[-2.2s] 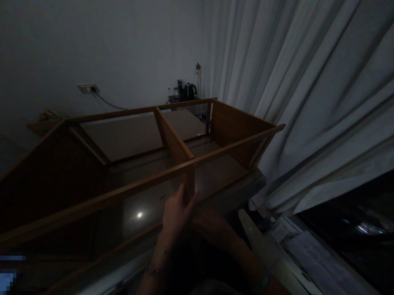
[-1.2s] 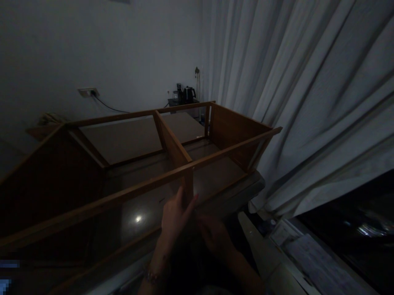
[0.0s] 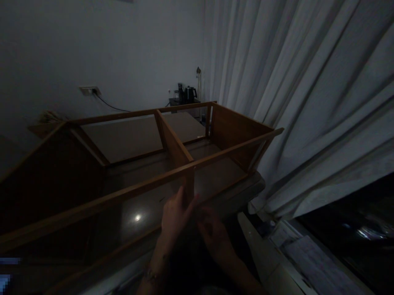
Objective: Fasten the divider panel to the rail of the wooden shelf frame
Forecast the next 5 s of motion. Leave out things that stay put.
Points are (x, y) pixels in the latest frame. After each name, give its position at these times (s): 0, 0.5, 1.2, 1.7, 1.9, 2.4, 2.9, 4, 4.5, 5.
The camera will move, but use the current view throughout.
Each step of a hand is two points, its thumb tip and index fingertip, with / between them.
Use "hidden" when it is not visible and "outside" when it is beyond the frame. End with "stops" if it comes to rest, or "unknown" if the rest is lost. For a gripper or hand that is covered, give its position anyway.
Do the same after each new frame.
right hand: (200, 222)/(199, 213) (194, 229)/(193, 227) (196, 230)/(192, 225) (210, 218)/(206, 211) (206, 220)/(202, 214) (199, 228)/(194, 228) (201, 228)/(191, 224) (196, 229)/(194, 227) (205, 221)/(202, 213) (199, 225)/(201, 227)

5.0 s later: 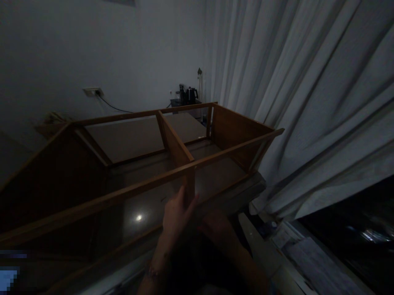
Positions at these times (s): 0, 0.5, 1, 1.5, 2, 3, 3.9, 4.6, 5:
right hand: (200, 225)/(202, 226) (200, 218)/(198, 230) (198, 226)/(197, 222) (198, 229)/(195, 225) (201, 226)/(194, 218) (197, 223)/(201, 232) (203, 224)/(200, 229) (203, 216)/(201, 233) (201, 220)/(198, 217)

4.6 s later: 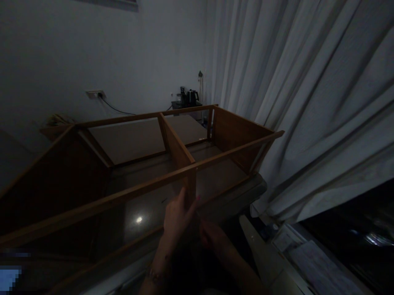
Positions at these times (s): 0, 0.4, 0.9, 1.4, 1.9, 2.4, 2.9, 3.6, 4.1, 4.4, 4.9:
right hand: (203, 218)/(201, 235) (202, 222)/(198, 218) (203, 219)/(203, 225) (203, 225)/(198, 223) (200, 230)/(195, 229) (201, 228)/(199, 222) (204, 225)/(202, 219) (205, 221)/(205, 219) (204, 222)/(206, 215) (203, 226)/(196, 221) (200, 226)/(193, 226)

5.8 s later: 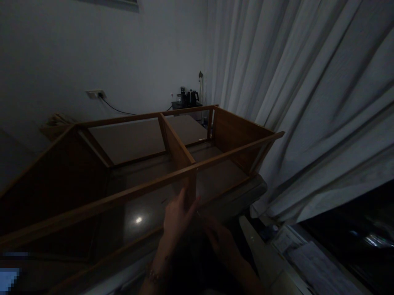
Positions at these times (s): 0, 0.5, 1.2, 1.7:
right hand: (206, 229)/(200, 216) (202, 226)/(200, 218) (203, 224)/(204, 217) (205, 220)/(197, 220)

